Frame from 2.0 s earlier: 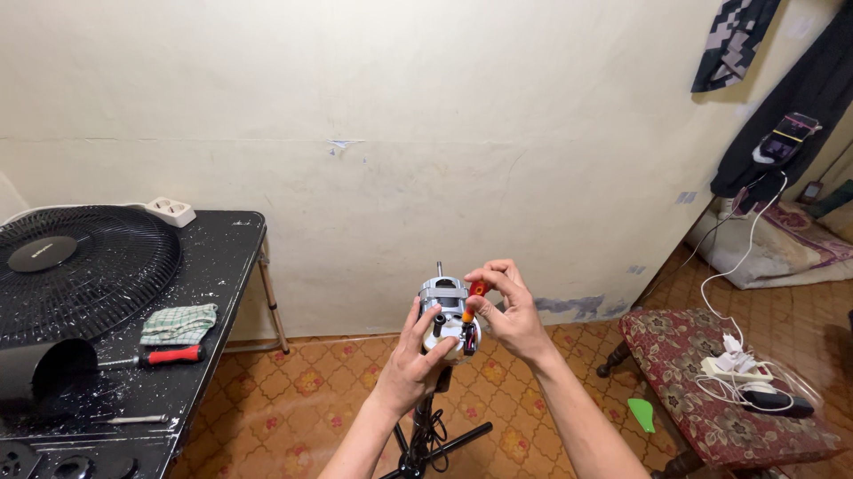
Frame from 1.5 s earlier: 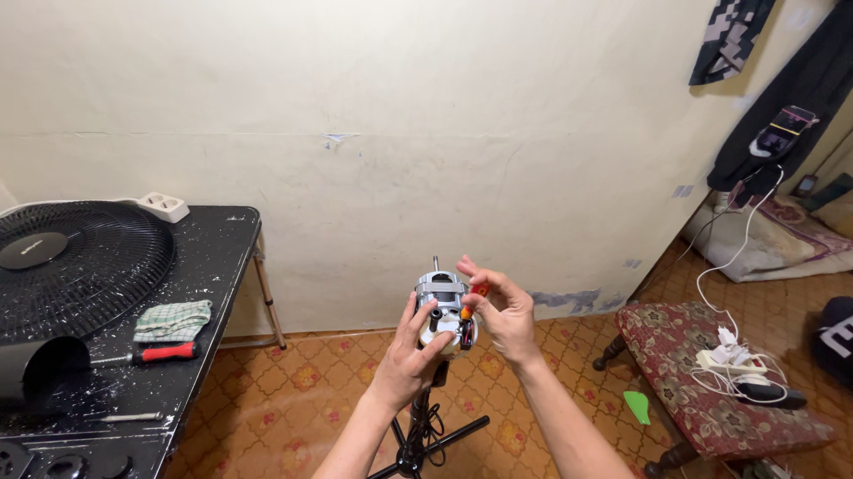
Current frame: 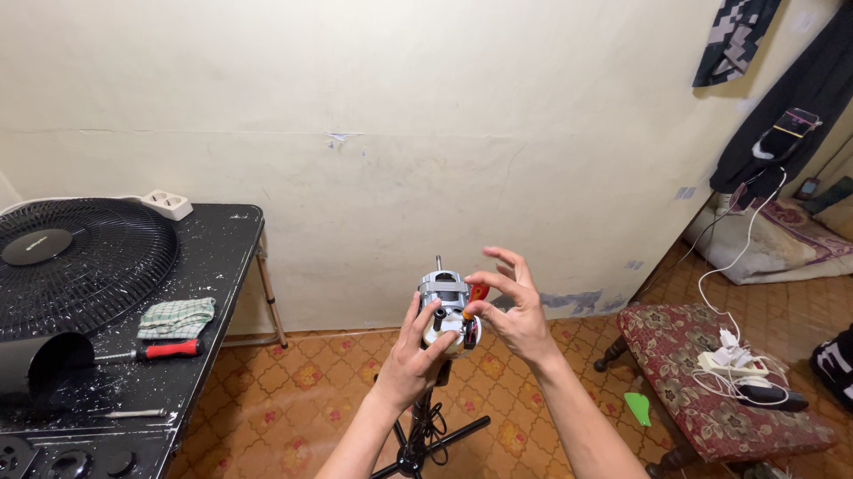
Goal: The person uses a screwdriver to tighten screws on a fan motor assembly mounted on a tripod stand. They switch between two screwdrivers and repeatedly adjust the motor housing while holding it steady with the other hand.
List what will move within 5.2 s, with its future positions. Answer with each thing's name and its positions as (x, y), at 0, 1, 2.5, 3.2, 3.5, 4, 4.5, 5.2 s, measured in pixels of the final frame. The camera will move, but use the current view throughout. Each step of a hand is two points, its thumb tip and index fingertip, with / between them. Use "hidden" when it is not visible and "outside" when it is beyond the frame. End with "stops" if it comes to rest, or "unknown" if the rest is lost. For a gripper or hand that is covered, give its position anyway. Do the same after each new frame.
right hand: (467, 308)/(470, 283) (480, 295)/(469, 281) (471, 303)/(464, 279) (472, 310)/(468, 281) (477, 307)/(470, 276) (475, 304)/(467, 275) (471, 309)/(469, 269) (477, 307)/(482, 267)

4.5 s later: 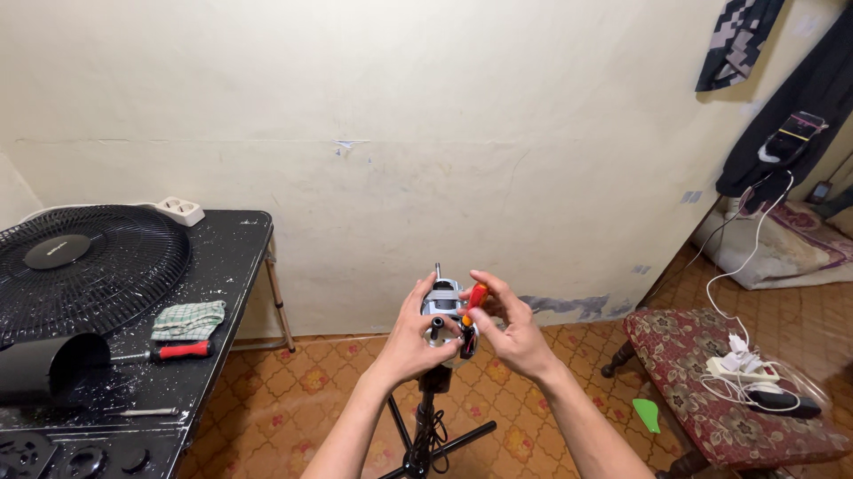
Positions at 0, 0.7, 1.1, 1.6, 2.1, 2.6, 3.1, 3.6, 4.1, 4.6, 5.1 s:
red and orange screwdriver: (473, 305) (482, 302) (508, 301) (491, 307) (499, 298) (475, 332) (501, 318) (484, 389) (510, 382) (466, 370) (438, 363)
small silver screw: hidden hidden hidden hidden hidden (444, 332) (428, 322) (417, 358) (445, 357) hidden hidden
left hand: (455, 345)/(453, 334) (457, 342)/(454, 331) (457, 325)/(455, 317) (453, 305)/(453, 296) (456, 309)/(454, 269) (391, 290)/(450, 260) (367, 290)/(428, 252) (355, 319)/(421, 282) (382, 314)/(452, 282) (374, 322)/(440, 290) (392, 365)/(402, 357)
right hand: (475, 312)/(473, 272) (482, 310)/(487, 271) (509, 302)/(512, 267) (465, 303)/(463, 301) (474, 292)/(468, 295) (451, 336)/(448, 325) (489, 314)/(472, 313) (458, 397)/(441, 370) (483, 386)/(473, 367) (441, 375)/(434, 360) (412, 368)/(403, 360)

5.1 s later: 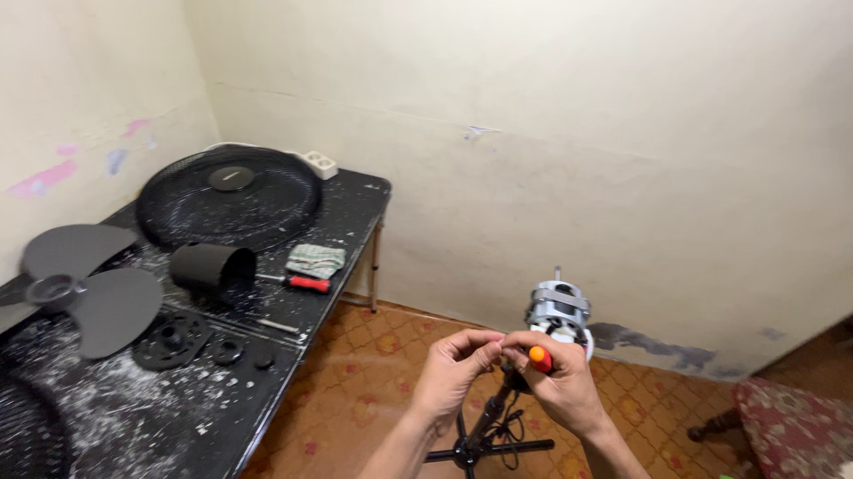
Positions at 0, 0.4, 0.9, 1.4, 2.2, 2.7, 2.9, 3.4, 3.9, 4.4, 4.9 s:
red and orange screwdriver: (540, 359) (484, 373) (447, 371) (444, 369) (484, 346) (559, 353) (602, 359) (651, 371) (603, 375) stops
fan motor on black stand: (558, 311) (558, 311) (558, 311) (558, 311) (558, 311) (558, 311) (558, 311) (558, 311) (571, 310) (577, 309) (585, 310)
left hand: (495, 346)/(504, 342) (439, 390)/(440, 386) (284, 365)/(288, 358) (241, 400)/(240, 396) (226, 386)/(223, 380) (486, 410)/(473, 391) (553, 400)/(542, 394) (586, 393)/(564, 384) (568, 378)/(561, 341) (573, 371)/(572, 340) (572, 374)/(585, 348)
right hand: (512, 355)/(506, 345) (454, 384)/(455, 362) (419, 375)/(420, 371) (419, 373)/(420, 369) (463, 348)/(458, 348) (580, 343)/(557, 347) (624, 353)/(599, 353) (664, 361)/(644, 365) (585, 368)/(576, 362) stops

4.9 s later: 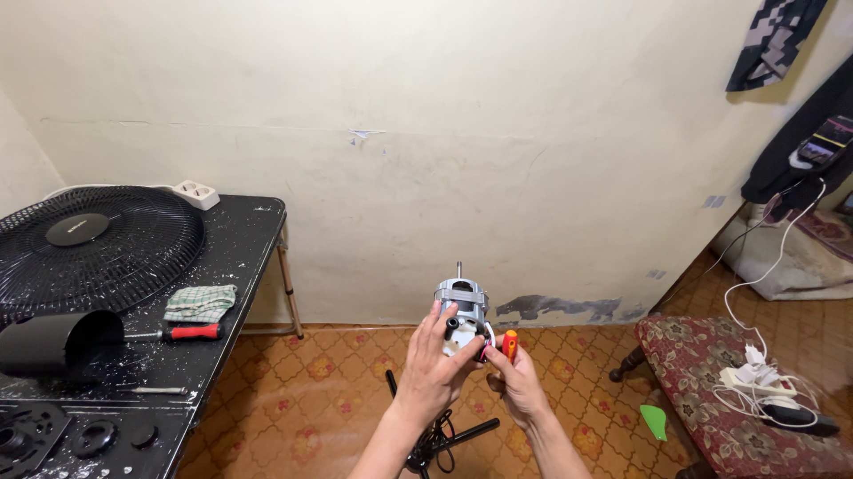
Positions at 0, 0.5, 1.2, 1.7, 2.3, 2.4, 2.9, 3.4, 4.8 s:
red and orange screwdriver: (509, 349) (517, 345) (512, 357) (510, 355) (510, 358) (512, 360) (518, 360) (522, 361) (506, 346)
fan motor on black stand: (462, 306) (471, 307) (467, 311) (468, 310) (471, 309) (470, 307) (479, 311) (482, 311) (461, 311)
left hand: (476, 364)/(481, 337) (472, 365)/(488, 339) (479, 375)/(483, 343) (478, 368)/(486, 341) (483, 366)/(488, 337) (480, 364)/(486, 337) (481, 373)/(492, 341) (486, 373)/(499, 338) (466, 368)/(433, 322)
right hand: (491, 350)/(490, 349) (499, 348)/(499, 343) (489, 363)/(492, 356) (492, 369)/(487, 350) (492, 363)/(494, 353) (492, 367)/(495, 354) (498, 355)/(496, 354) (505, 349)/(498, 352) (491, 348)/(482, 333)

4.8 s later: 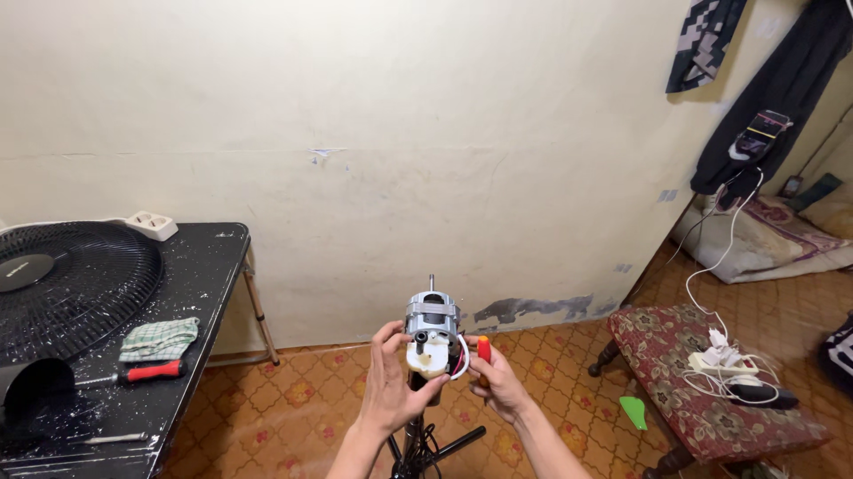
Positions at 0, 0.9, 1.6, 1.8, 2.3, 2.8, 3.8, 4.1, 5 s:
red and orange screwdriver: (484, 351) (498, 354) (472, 306) (463, 297) (465, 336) (499, 372) (452, 398) (453, 391) (437, 360)
fan motor on black stand: (433, 321) (433, 319) (426, 300) (418, 289) (416, 295) (423, 320) (420, 313) (424, 313) (414, 286)
left hand: (443, 378)/(407, 334) (438, 392)/(406, 334) (445, 347)/(424, 319) (437, 337)/(417, 311) (424, 348)/(392, 315) (443, 400)/(437, 396) (441, 379)/(409, 365) (446, 369)/(434, 298) (433, 325)/(382, 311)
right hand: (468, 355)/(459, 340) (468, 354)/(484, 347) (447, 314)/(445, 293) (441, 303)/(437, 284) (443, 339)/(442, 334) (526, 348)/(502, 363) (458, 407)/(451, 398) (446, 401)/(448, 387) (427, 364)/(429, 352)

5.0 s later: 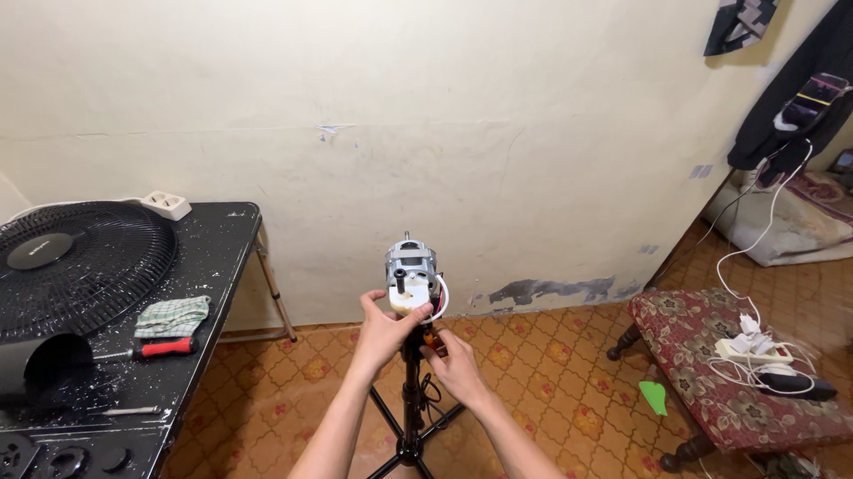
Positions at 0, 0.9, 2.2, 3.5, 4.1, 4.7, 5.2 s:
left hand: (427, 309)/(378, 293) (428, 309)/(395, 296) (422, 317)/(394, 303) (422, 321)/(418, 321) (424, 319)/(419, 319) (403, 337)/(414, 333) (395, 334)/(411, 332)
right hand: (424, 348)/(427, 336) (425, 350)/(429, 335) (425, 352)/(429, 340) (428, 355)/(427, 346) (426, 354)/(427, 345) (431, 361)/(435, 346) (435, 366)/(435, 346)

